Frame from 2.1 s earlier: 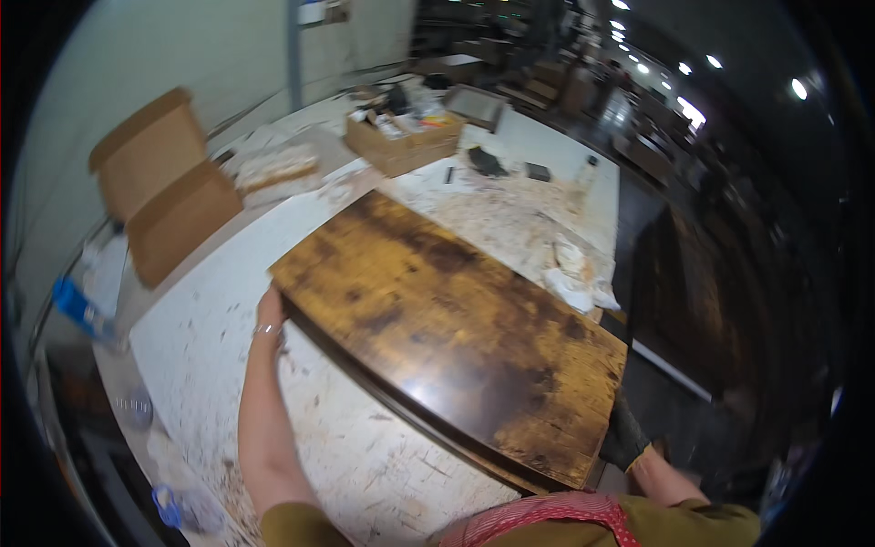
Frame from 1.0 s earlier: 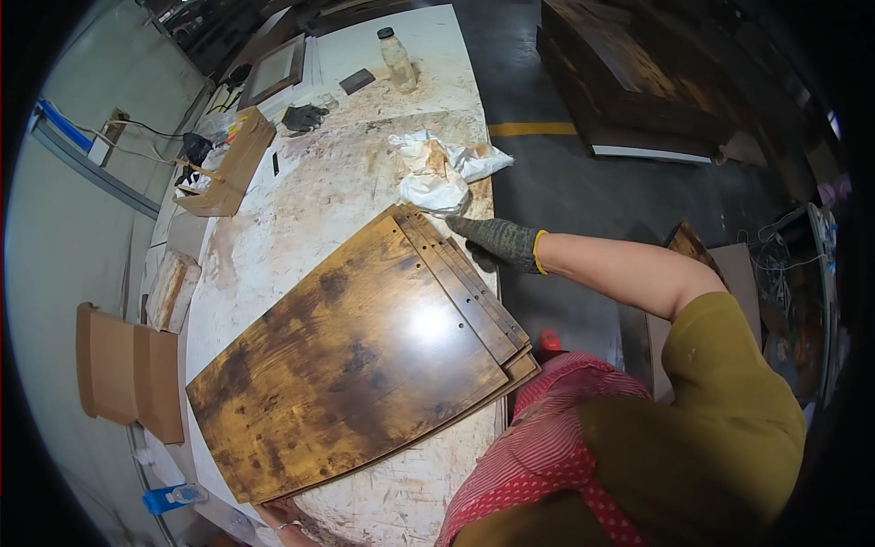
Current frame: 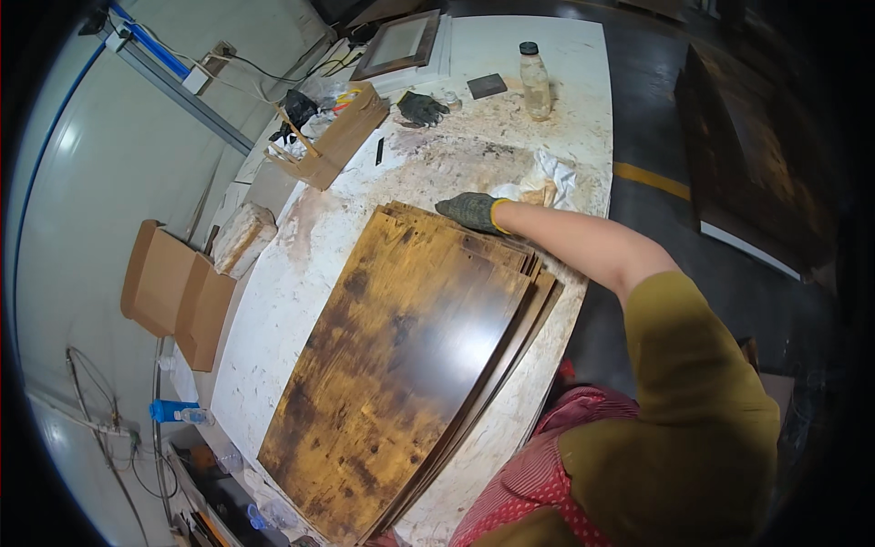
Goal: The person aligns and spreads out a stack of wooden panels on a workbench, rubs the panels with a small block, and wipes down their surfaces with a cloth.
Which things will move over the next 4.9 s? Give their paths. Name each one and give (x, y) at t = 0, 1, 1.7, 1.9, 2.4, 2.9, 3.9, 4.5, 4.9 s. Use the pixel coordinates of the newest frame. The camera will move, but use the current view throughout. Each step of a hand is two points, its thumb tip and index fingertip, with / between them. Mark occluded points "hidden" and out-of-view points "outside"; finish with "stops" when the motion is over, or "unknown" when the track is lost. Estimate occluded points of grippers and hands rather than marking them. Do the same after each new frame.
stack of brown wooden panels: (403, 362) (402, 368) (407, 360) (401, 359) (414, 367) (356, 406) (394, 420) (412, 394) (409, 406)
stained white cloth: (544, 185) (513, 161) stops
left hand: (323, 519)/(328, 508) (276, 501)/(289, 498) (284, 295)/(309, 310) (327, 283)/(344, 302) (289, 301)/(309, 316) (288, 472)/(270, 464) outside/(356, 533) outside/(351, 541) outside/(358, 539)
right hand: (442, 213)/(444, 205) (411, 231)/(400, 241) (545, 392)/(533, 397) (542, 373)/(515, 388) (554, 374)/(541, 361) (518, 282)/(501, 249) (480, 235)/(476, 249) (520, 244)/(497, 237) (550, 253)/(533, 249)

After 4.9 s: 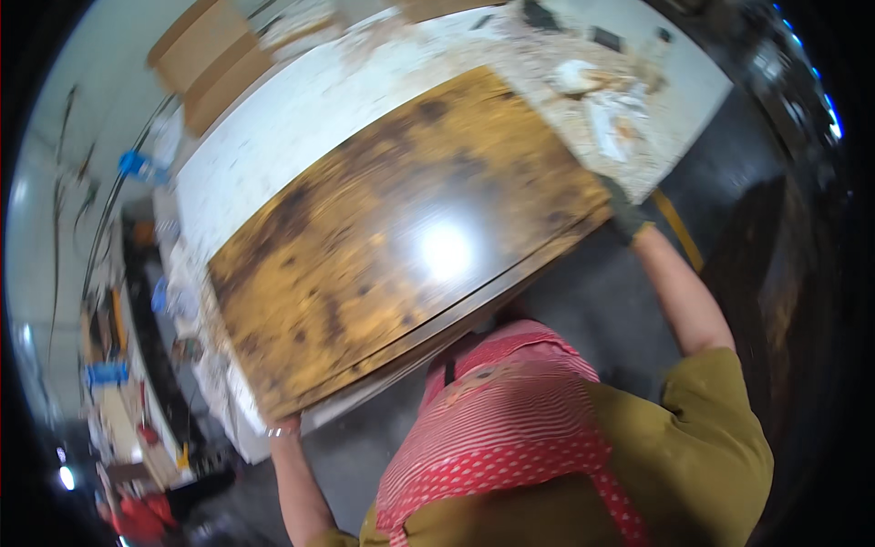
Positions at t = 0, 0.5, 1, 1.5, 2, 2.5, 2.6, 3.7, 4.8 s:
stack of brown wooden panels: (407, 239) (382, 238) (374, 237) (375, 234) (378, 229) (398, 224) (401, 220) (376, 226) (378, 224)
left hand: (262, 380)/(269, 365) (320, 397)/(313, 397) (328, 391)/(310, 396) (321, 384)/(308, 393) (318, 377)/(299, 377) (249, 372)/(225, 358) (254, 360)/(235, 347) (276, 362)/(259, 349) (270, 344)/(254, 337)
right hand: (596, 191)/(583, 180) (605, 221)/(609, 196) (590, 225)/(594, 204) (590, 224)/(590, 204) (584, 228)/(590, 203) (578, 192)/(587, 156) (570, 183)/(577, 153) (580, 189)/(584, 170) (560, 181)/(570, 157)

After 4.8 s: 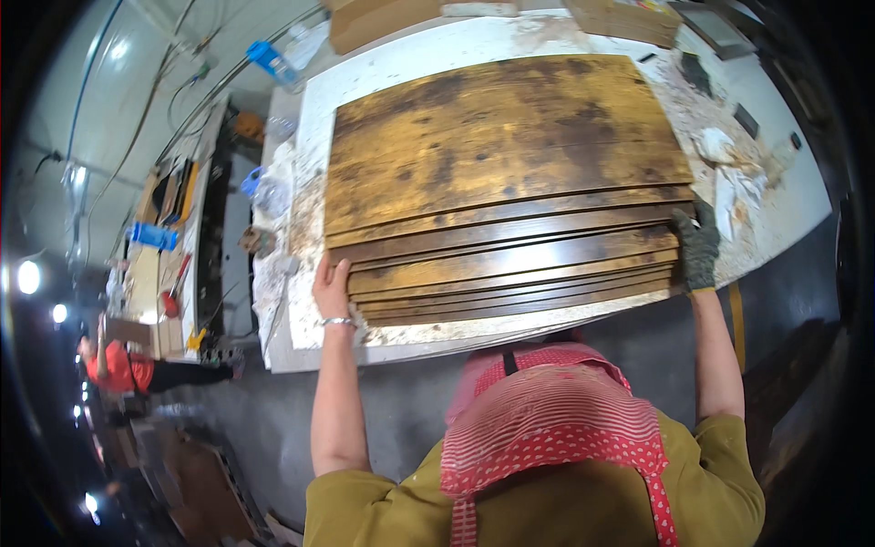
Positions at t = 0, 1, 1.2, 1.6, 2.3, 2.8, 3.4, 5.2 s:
left hand: (343, 264)/(328, 253) (350, 298)/(326, 274) (349, 293)/(327, 273) (353, 288)/(346, 274) (372, 308)/(354, 284) (351, 300)/(340, 286) (353, 290)/(331, 269) (309, 211)/(313, 210)
right hand: (674, 210)/(685, 194) (670, 250)/(679, 230) (669, 247)/(678, 232) (675, 254)/(681, 233) (674, 254)/(678, 237) (662, 264)/(679, 236) (682, 251)/(694, 222) (655, 147)/(654, 131)

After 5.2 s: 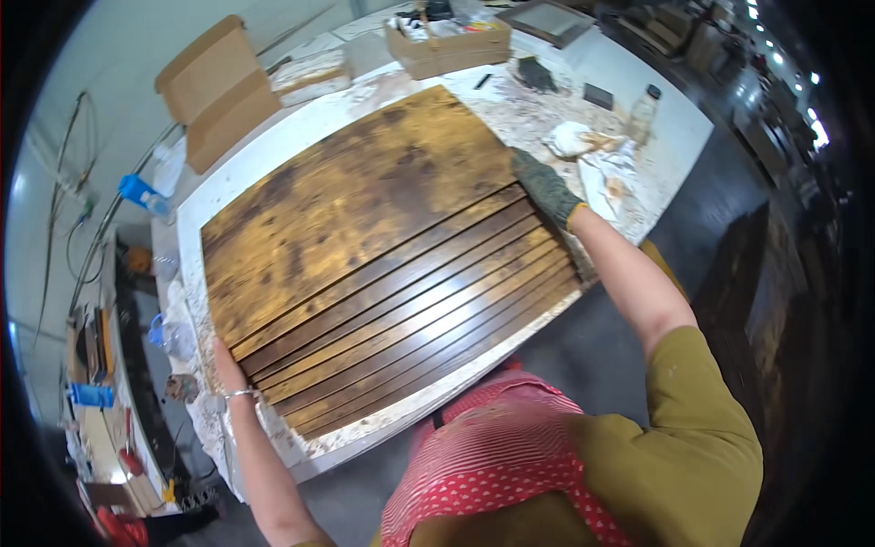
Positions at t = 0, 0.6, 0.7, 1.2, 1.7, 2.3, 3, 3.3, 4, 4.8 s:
stack of brown wooden panels: (386, 260) (392, 258) (393, 260) (393, 258) (401, 250) (386, 248) (371, 259) stops
left hand: (220, 339)/(224, 334) (220, 335)/(228, 322) (222, 331)/(227, 324) (219, 344)/(232, 337) (249, 388)/(247, 379) (256, 386)/(261, 377) (282, 414)/(264, 399) (267, 371)/(256, 359) (257, 357)/(250, 352) (312, 427)/(290, 404)
right hand: (521, 172)/(516, 155) (524, 171)/(524, 156) (521, 170)/(520, 155) (561, 251)/(560, 237) (556, 246)/(557, 234) (570, 252)/(566, 237) (585, 232)/(578, 222) (556, 201)/(559, 189) (548, 191)/(551, 180) (576, 250)/(576, 232)

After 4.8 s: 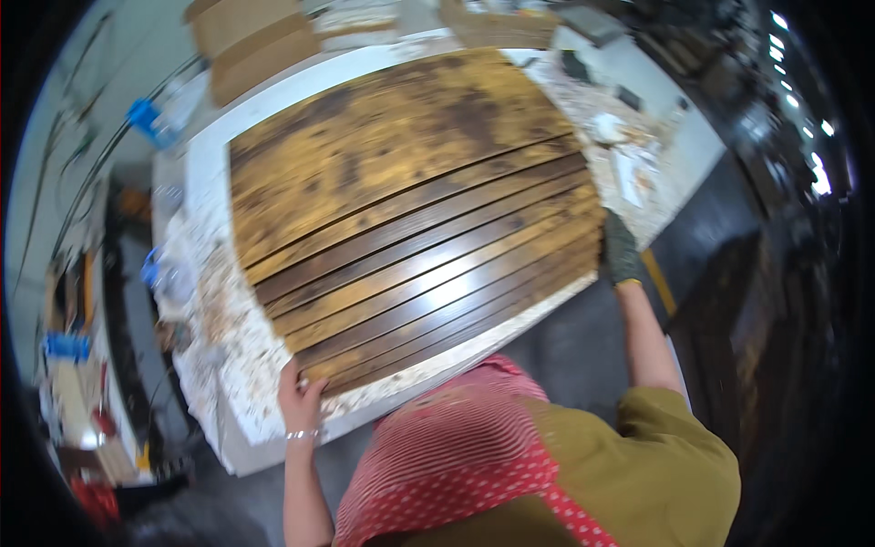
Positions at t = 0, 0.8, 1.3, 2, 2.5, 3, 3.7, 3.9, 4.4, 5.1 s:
stack of brown wooden panels: (417, 212) (420, 202) (368, 189) stops
small gray block: (215, 347) (215, 347) (215, 347) (194, 319) (165, 305) (175, 303) (177, 322) (177, 323) (178, 330) (178, 313)
left hand: (325, 384)/(302, 357) (344, 375)/(315, 352) (325, 389)/(306, 363) (176, 322)/(174, 323) (146, 318)/(150, 318) (146, 326)/(150, 327) (179, 347)/(181, 348) (175, 349)/(178, 350) (174, 348)/(177, 348) (157, 344)/(155, 345)
right hand: (606, 230)/(607, 213) (616, 220)/(617, 209) (490, 198)/(486, 167) (196, 311)/(204, 321) (175, 306)/(161, 295) (184, 302)/(178, 297) (181, 311)/(178, 324) (180, 313)/(179, 326) (181, 320)/(180, 330) (172, 305)/(182, 310)

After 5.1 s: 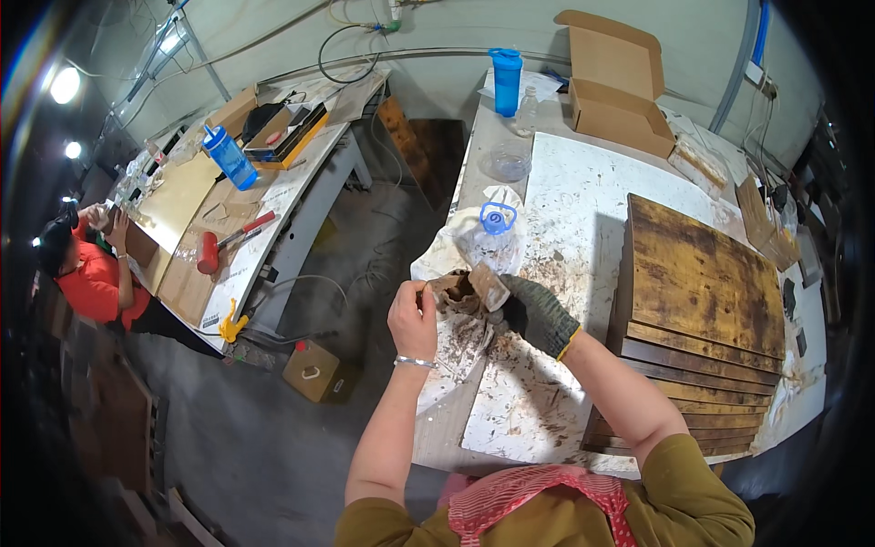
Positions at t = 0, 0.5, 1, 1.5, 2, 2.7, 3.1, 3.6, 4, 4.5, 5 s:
small gray block: (488, 287) (484, 300) (505, 309) (735, 451) (736, 455) (696, 462) (557, 461) (612, 451) (703, 450) (753, 438) (734, 436)
left hand: (430, 291)/(425, 290) (423, 284)/(418, 286) (410, 276)/(406, 266) (582, 293)/(584, 279) (611, 279)/(604, 268) (629, 291)/(630, 279) (632, 296)/(634, 283) (639, 297)/(641, 284) (615, 288)/(617, 275) (613, 289)/(609, 274) (607, 289)/(606, 274)
right hand: (500, 280)/(484, 285) (487, 294)/(482, 303) (511, 328)/(514, 308) (737, 453)/(731, 448) (728, 462)/(740, 452) (687, 472)/(704, 459) (552, 475)/(560, 458) (610, 465)/(619, 451) (694, 467)/(707, 452) (748, 445)/(758, 437) (728, 448)/(740, 438)

